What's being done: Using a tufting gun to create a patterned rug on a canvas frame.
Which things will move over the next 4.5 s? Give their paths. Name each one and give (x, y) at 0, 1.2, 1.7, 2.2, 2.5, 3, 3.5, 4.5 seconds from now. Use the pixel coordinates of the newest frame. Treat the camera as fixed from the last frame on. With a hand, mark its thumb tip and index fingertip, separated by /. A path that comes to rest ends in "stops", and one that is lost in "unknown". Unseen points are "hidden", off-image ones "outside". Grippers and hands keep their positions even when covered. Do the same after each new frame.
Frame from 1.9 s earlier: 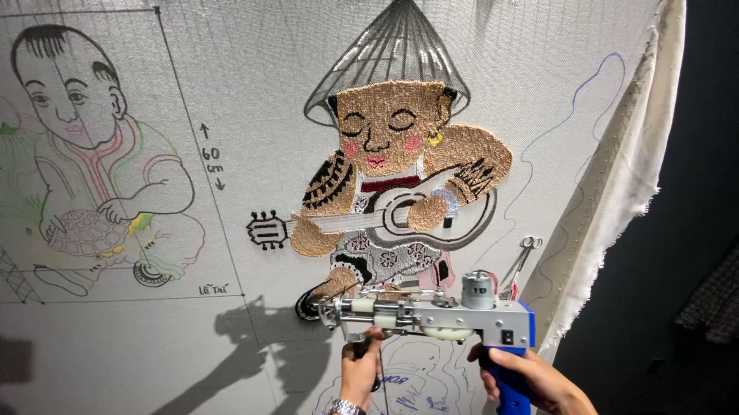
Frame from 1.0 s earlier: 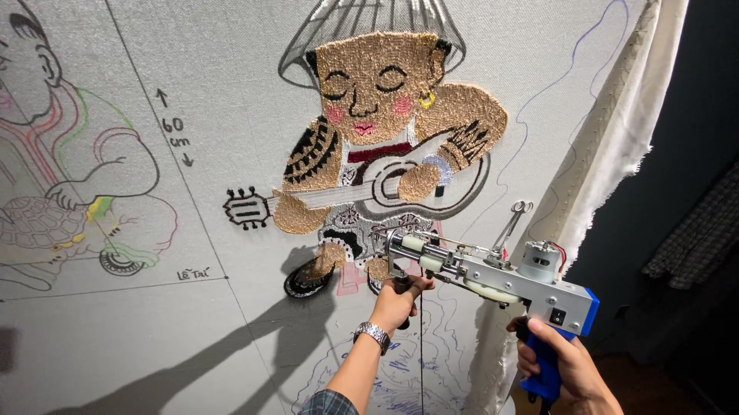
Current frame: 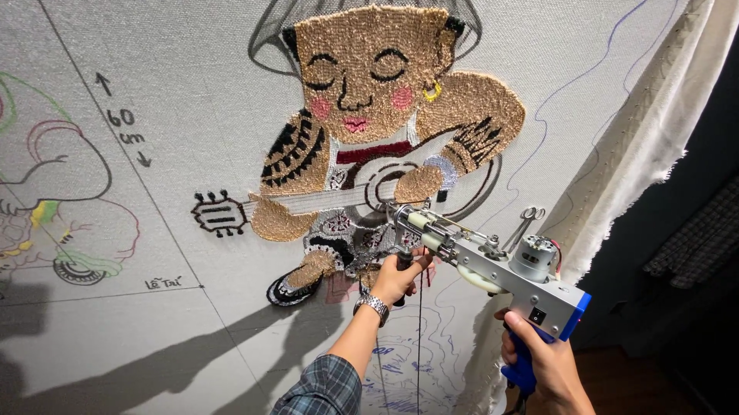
blue and silver tufting gun: (499, 274) (469, 264) (464, 264) (463, 268) (460, 267) (461, 266) (469, 271) (500, 285)
left hand: (428, 258)/(428, 255) (415, 238)/(414, 241) (410, 234)/(411, 238) (407, 235)/(407, 237) (405, 235)/(407, 235) (403, 234)/(402, 241) (408, 238)/(408, 239) (436, 260)/(433, 263)
right hand: (510, 315)/(499, 319) (465, 301)/(475, 300) (459, 305)/(472, 289) (458, 307)/(469, 288) (456, 308)/(467, 294) (457, 308)/(468, 299) (463, 315)/(475, 310) (505, 326)/(501, 314)

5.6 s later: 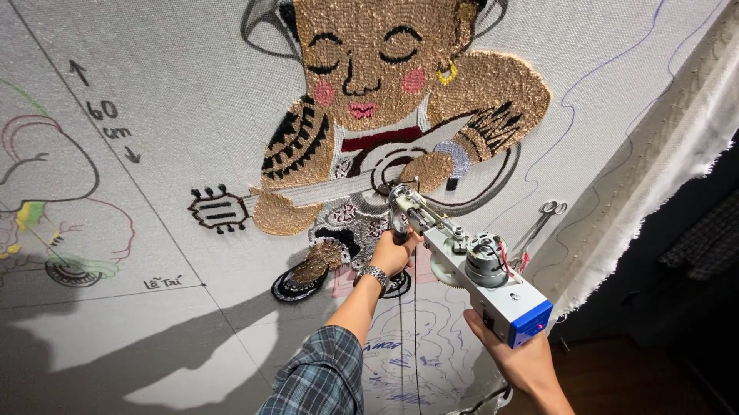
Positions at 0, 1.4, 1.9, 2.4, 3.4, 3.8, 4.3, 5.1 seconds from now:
blue and silver tufting gun: (476, 270) (514, 287) (537, 301) (542, 308) (538, 309) (537, 308) (538, 309) (521, 298)
left hand: (421, 235)/(416, 240) (436, 252)/(432, 252) (443, 260)/(439, 248) (387, 201)/(382, 204) (388, 206)/(382, 207) (391, 215)/(385, 210) (389, 197)/(380, 195) (445, 273)/(435, 259)
right hand: (469, 320)/(479, 314) (521, 334)/(512, 320) (537, 348)/(524, 327) (544, 357)/(532, 336) (539, 357)/(529, 338) (538, 355)/(526, 336) (539, 359)/(526, 339) (527, 352)/(509, 333)

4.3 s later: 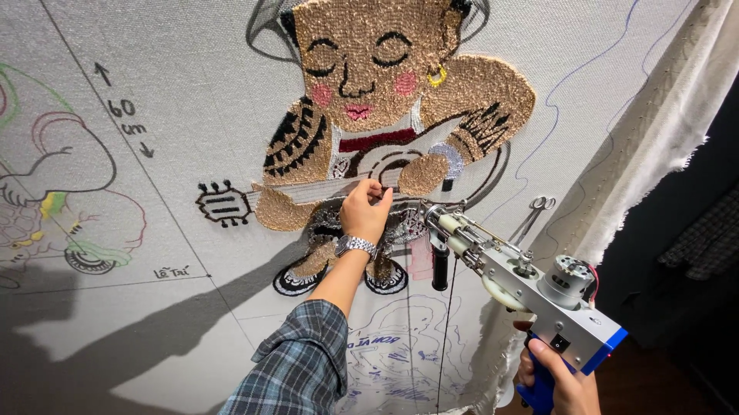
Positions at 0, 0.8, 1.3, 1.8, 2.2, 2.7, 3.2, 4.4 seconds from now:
blue and silver tufting gun: (531, 296) (516, 286) (511, 280) (509, 276) (492, 267) (473, 262) (471, 262) (512, 278)
left hand: (389, 190)/(381, 188) (444, 264)/(434, 251) (439, 255)/(437, 258) (440, 254)/(435, 254) (432, 245)/(425, 243) (422, 234)/(417, 241) (419, 234)/(413, 237) (434, 246)/(434, 247)
right hand: (532, 343)/(520, 325) (520, 335)/(504, 319) (516, 328)/(502, 312) (514, 323)/(500, 310) (492, 308)/(487, 304) (462, 300)/(460, 301) (458, 301)/(459, 304) (516, 323)/(498, 309)

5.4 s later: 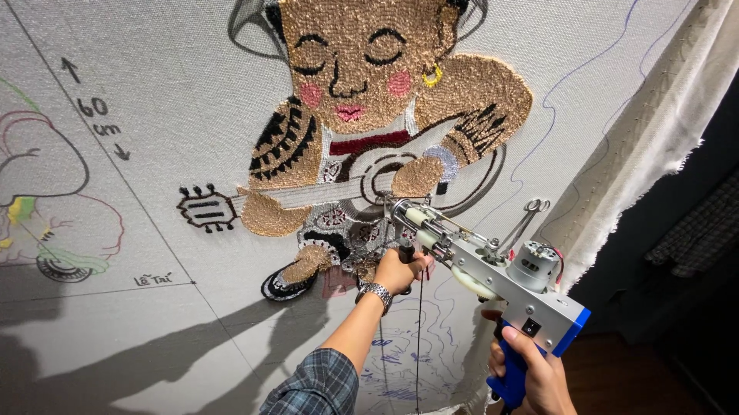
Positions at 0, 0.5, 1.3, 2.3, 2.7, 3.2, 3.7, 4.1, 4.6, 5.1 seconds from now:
blue and silver tufting gun: (501, 282) (500, 279) (466, 268) (501, 274) (519, 284) (508, 280) (491, 274) (467, 264) (471, 267) (478, 269)
left hand: (429, 259)/(424, 265) (429, 260)/(424, 266) (414, 239)/(410, 246) (428, 247)/(423, 250) (441, 256)/(434, 264) (437, 258)/(431, 255) (431, 253)/(423, 251) (414, 239)/(408, 241) (418, 237)/(409, 242) (421, 241)/(414, 243)
right hand: (508, 330)/(500, 328) (507, 326)/(500, 327) (457, 314)/(460, 318) (502, 322)/(492, 307) (525, 337)/(504, 319) (514, 328)/(494, 315) (493, 319)/(481, 308) (458, 307)/(458, 306) (461, 308)/(463, 312) (470, 310)/(466, 308)

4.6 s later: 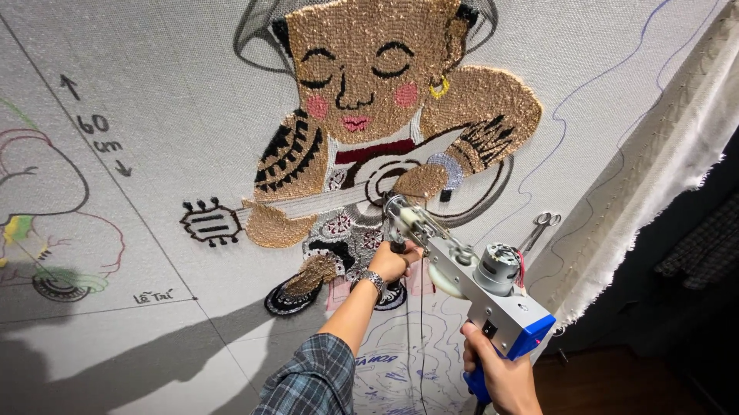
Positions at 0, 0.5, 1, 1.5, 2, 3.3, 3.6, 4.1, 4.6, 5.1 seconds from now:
blue and silver tufting gun: (476, 284) (483, 286) (526, 304) (516, 302) (514, 298) (514, 291) (492, 280) (479, 277) (486, 279) (499, 288)
left hand: (421, 252)/(412, 256) (424, 256)/(417, 258) (441, 267)/(440, 268) (442, 276)/(436, 272) (441, 277)/(432, 272) (443, 272)/(433, 269) (433, 260)/(428, 257) (422, 251)/(416, 245) (424, 251)/(420, 247) (432, 260)/(425, 251)
right hand: (466, 328)/(468, 332) (476, 330)/(471, 327) (534, 358)/(507, 340) (523, 354)/(505, 340) (521, 350)/(499, 337) (527, 340)/(510, 330) (497, 329)/(492, 330) (476, 323)/(472, 327) (480, 326)/(473, 329) (500, 338)/(486, 328)

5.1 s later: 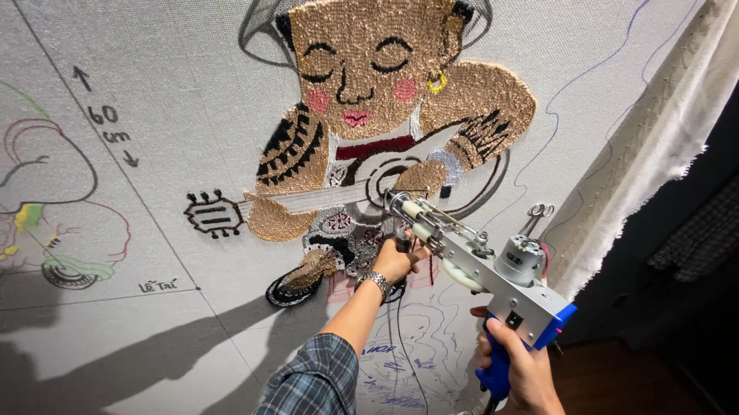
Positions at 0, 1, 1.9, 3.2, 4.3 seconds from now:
blue and silver tufting gun: (492, 277) (531, 299) (531, 301) (535, 300) (527, 304)
left hand: (428, 251)/(421, 243) (422, 240)/(424, 234) (391, 214)/(391, 215) (389, 202)/(388, 204) (436, 284)/(434, 254)
right hand: (492, 322)/(478, 314) (541, 355)/(506, 332) (541, 355)/(510, 334) (545, 354)/(514, 334) (544, 362)/(509, 341)

